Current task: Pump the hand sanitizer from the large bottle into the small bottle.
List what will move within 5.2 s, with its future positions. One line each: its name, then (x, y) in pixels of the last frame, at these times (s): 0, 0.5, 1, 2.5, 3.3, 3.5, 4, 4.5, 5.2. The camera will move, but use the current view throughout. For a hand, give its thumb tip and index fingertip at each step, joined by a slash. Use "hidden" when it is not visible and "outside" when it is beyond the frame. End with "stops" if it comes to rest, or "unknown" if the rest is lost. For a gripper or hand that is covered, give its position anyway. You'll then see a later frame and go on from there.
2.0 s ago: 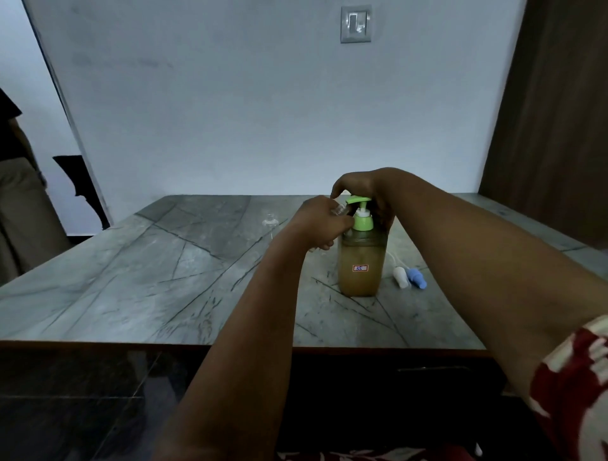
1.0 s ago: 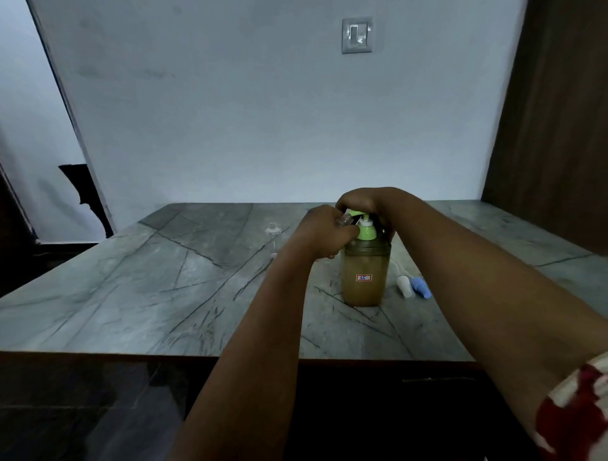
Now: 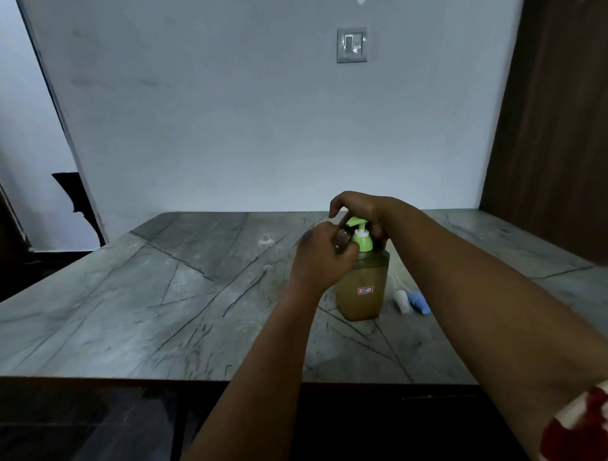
large sanitizer bottle with green pump: (362, 278) (362, 278) (346, 261) (343, 258) stops
small clear plastic bottle: (339, 243) (338, 245) (324, 230) (319, 219) stops
left hand: (349, 243)/(341, 249) (350, 240)/(343, 251) (336, 229)/(329, 238) (330, 217)/(321, 231) (331, 215)/(323, 232) (329, 216)/(322, 232) (329, 218)/(320, 232) stops
right hand: (329, 218)/(336, 229) (374, 228)/(365, 236) (360, 225)/(352, 231) (330, 207)/(331, 208) (319, 221)/(327, 219) (338, 218)/(336, 210) (338, 219)/(334, 223) (331, 210)/(333, 218) (323, 196)/(324, 219)

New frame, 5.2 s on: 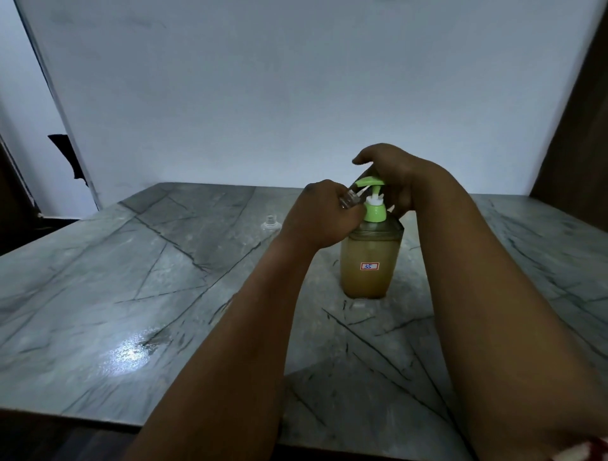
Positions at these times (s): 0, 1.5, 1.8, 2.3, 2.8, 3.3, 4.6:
small clear plastic bottle: (346, 203) (328, 222) (327, 222) (329, 222) (329, 214) (330, 220) (328, 223)
left hand: (360, 204)/(346, 217) (338, 188)/(353, 200) (339, 189)/(353, 203) (337, 190)/(351, 205) (343, 184)/(358, 203) stops
right hand: (352, 166)/(351, 199) (344, 181)/(357, 192) (357, 187)/(361, 192) (349, 177)/(361, 188) (347, 178)/(355, 196) (352, 188)/(355, 197) (356, 186)/(362, 201)

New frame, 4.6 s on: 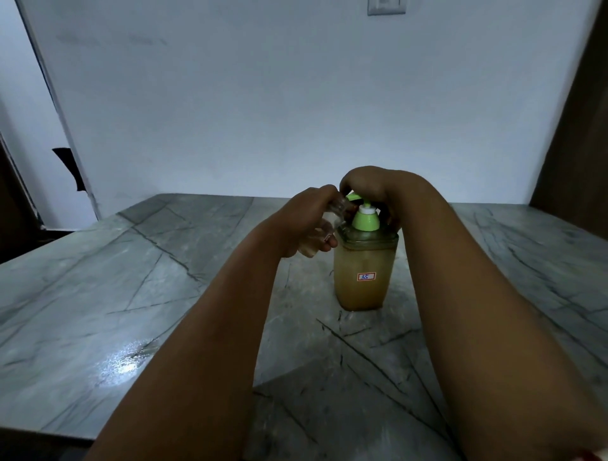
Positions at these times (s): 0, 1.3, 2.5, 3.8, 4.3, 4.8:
right hand: (350, 194)/(355, 209) (347, 197)/(352, 210) (348, 194)/(351, 208) (340, 191)/(344, 194) (346, 197)/(349, 205) (345, 185)/(347, 192)

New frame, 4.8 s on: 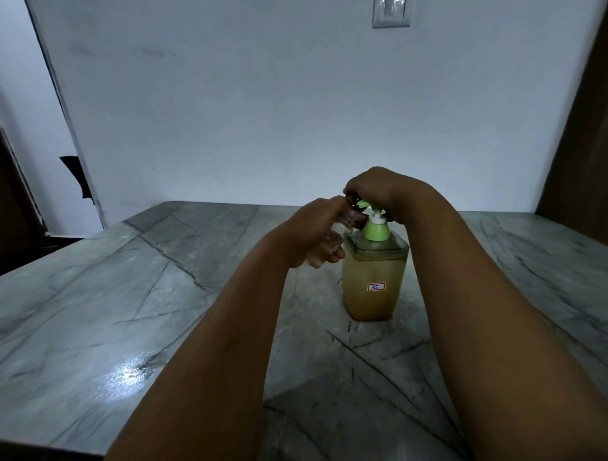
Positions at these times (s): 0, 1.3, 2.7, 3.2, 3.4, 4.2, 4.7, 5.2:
right hand: (353, 194)/(355, 201) (342, 192)/(350, 210) (351, 182)/(348, 209) (351, 202)/(358, 213) (350, 204)/(351, 214) (352, 205)/(351, 214) (346, 194)/(354, 211) (352, 206)/(356, 218)

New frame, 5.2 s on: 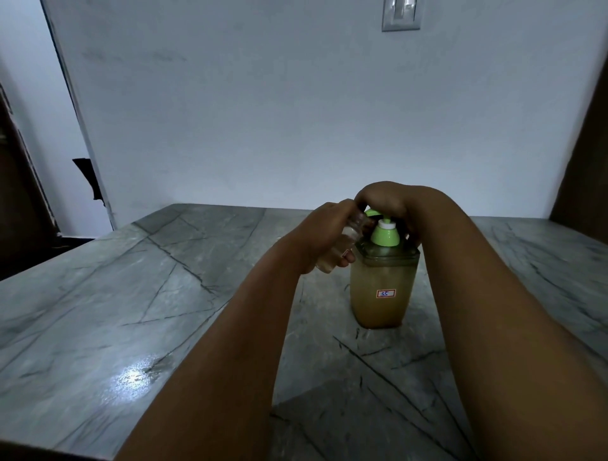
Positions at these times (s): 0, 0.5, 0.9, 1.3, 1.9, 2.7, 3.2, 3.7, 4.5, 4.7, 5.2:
right hand: (362, 210)/(366, 223) (360, 206)/(365, 218) (356, 207)/(363, 221) (354, 205)/(367, 223) (355, 199)/(368, 217) (355, 201)/(366, 220) (366, 207)/(375, 222) (354, 193)/(371, 220) (353, 185)/(364, 218) (354, 188)/(367, 224) (376, 216)/(377, 224)

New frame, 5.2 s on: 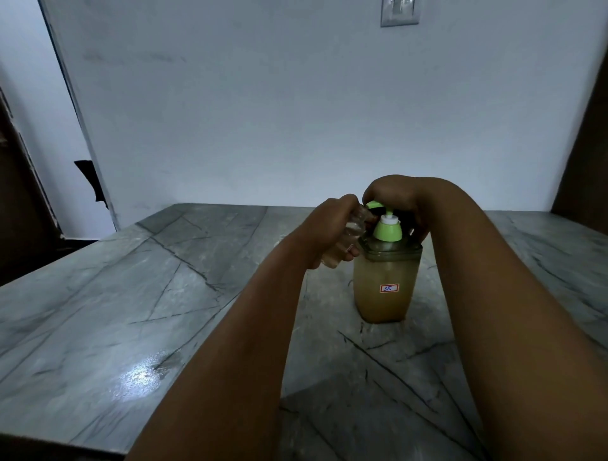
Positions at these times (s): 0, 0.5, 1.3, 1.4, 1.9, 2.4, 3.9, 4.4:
right hand: (378, 212)/(380, 220) (371, 204)/(380, 218) (368, 205)/(376, 221) (371, 207)/(376, 223) (370, 199)/(376, 217) (378, 210)/(381, 219) (367, 204)/(374, 214) (362, 203)/(369, 218)

